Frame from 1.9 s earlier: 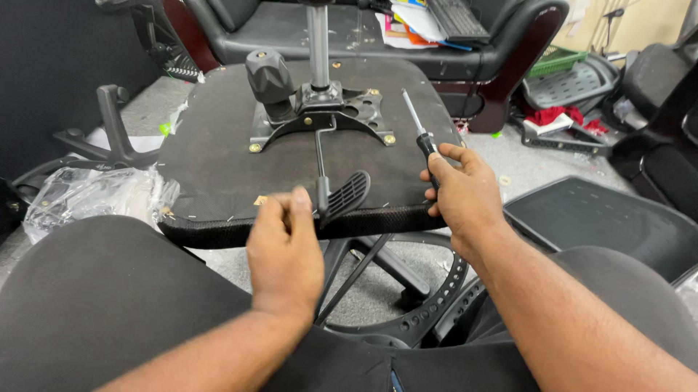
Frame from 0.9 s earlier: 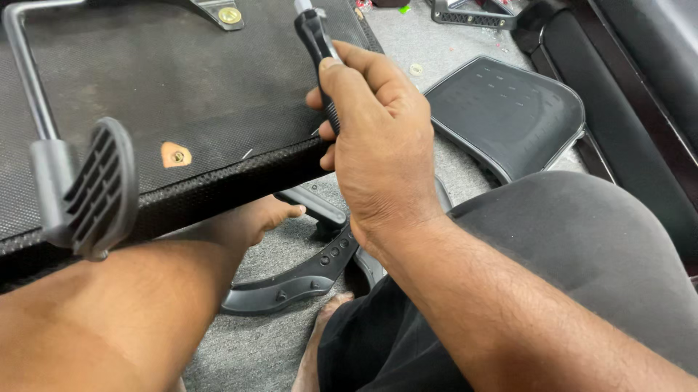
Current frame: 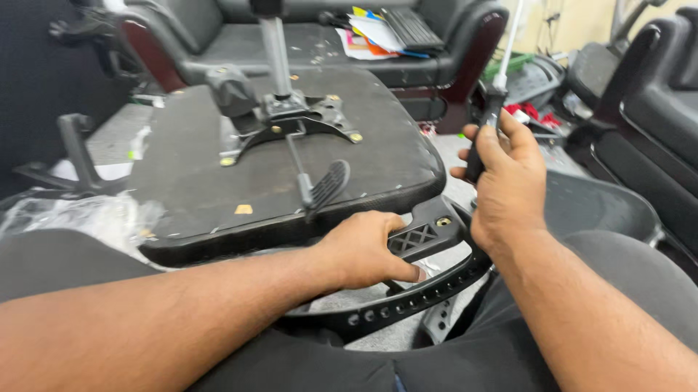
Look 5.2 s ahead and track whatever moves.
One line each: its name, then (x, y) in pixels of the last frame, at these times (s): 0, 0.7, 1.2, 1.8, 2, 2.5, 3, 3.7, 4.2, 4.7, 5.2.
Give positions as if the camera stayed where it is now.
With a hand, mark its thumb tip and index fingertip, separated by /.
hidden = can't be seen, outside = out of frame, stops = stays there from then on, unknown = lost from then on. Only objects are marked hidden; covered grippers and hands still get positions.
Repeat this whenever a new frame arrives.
black-handled screwdriver: (495, 96) (521, 150) (546, 175) (628, 164) (617, 160) (619, 179) (493, 158) (548, 181) (555, 198) (515, 180) (558, 182)
black plastic loop armrest: (404, 272) (471, 198) (451, 273) (523, 187) (551, 125) (631, 238) (416, 260) (479, 235) (545, 225) (487, 243) (512, 254)
upturned office chair seat with gas lift: (289, 152) (289, 152) (289, 152) (289, 152) (289, 152) (289, 152) (289, 152) (289, 152) (289, 152) (273, 151) (275, 170)
left hand: (418, 280)/(401, 243) (482, 187)/(450, 172) (479, 216)/(479, 215) (529, 160)/(517, 135) (556, 131)/(538, 124) (491, 183)/(514, 199) (308, 229)/(337, 229) (405, 182)/(447, 178) (467, 208)/(479, 231) (179, 166)/(149, 173) (349, 242)/(304, 273)
right hand: (484, 129)/(487, 111) (486, 141)/(479, 148) (514, 168)/(507, 182) (586, 150)/(575, 156) (581, 150)/(566, 154) (586, 179)/(572, 187) (457, 168)/(453, 181) (521, 185)/(514, 199) (523, 178)/(515, 183) (481, 180)/(485, 190) (513, 177)/(517, 185)

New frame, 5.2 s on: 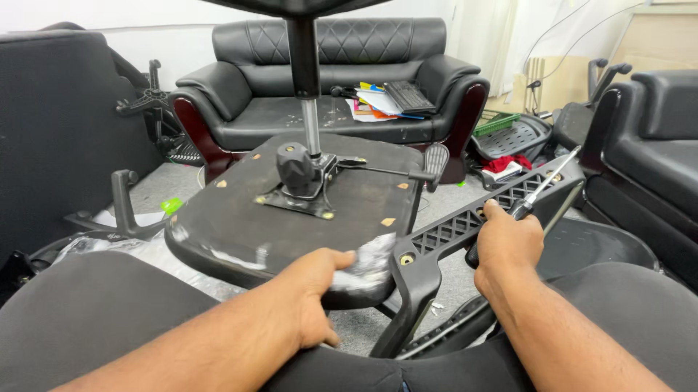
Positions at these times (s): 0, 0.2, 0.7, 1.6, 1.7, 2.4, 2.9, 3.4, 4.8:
black-handled screwdriver: (525, 207) (523, 206) (484, 214) (428, 223) (426, 221) (498, 242) (493, 216) (495, 212) (433, 199)
black plastic loop armrest: (469, 250) (471, 254) (436, 264) (368, 261) (362, 264) (361, 264) (372, 261) (376, 259) (350, 249)
upturned office chair seat with gas lift: (300, 201) (320, 198) (318, 201) (325, 176) stops
left hand: (354, 253)/(319, 285) (316, 203)/(306, 210) (295, 247)/(265, 246) (324, 244)/(332, 209) (323, 239)/(328, 207) (330, 236)/(319, 206) (345, 234)/(330, 210) (340, 255)/(326, 194) (380, 229)/(370, 188)
right hand: (488, 204)/(494, 211) (488, 207)/(492, 215) (451, 212)/(453, 224) (406, 218)/(396, 226) (406, 216)/(398, 229) (486, 230)/(481, 239) (478, 206)/(473, 218) (476, 203)/(475, 214) (407, 196)/(402, 192)

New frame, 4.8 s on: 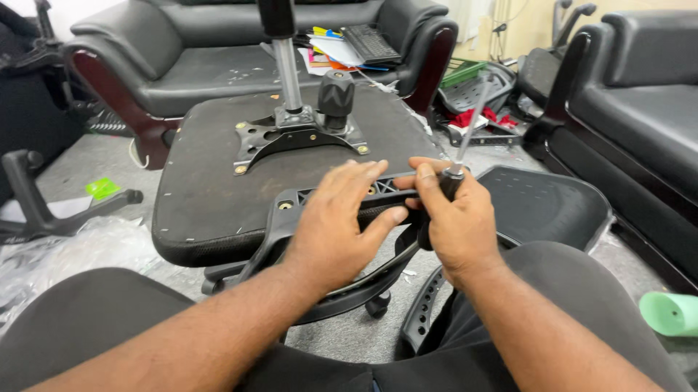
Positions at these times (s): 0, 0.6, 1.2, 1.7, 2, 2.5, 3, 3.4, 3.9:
black-handled screwdriver: (456, 172) (562, 167) outside outside outside outside (587, 143) (237, 115) (211, 155)
handful of brass screws: hidden hidden outside outside outside outside (608, 207) (383, 190) (315, 170)
left hand: (398, 215)/(380, 164) (567, 177)/(552, 215) outside outside outside outside (619, 139)/(631, 176) (248, 104)/(279, 128) (230, 167)/(242, 183)
right hand: (425, 170)/(414, 166) (608, 160)/(526, 164) outside outside outside outside (614, 203)/(603, 182) (384, 170)/(375, 171) (328, 173)/(313, 166)

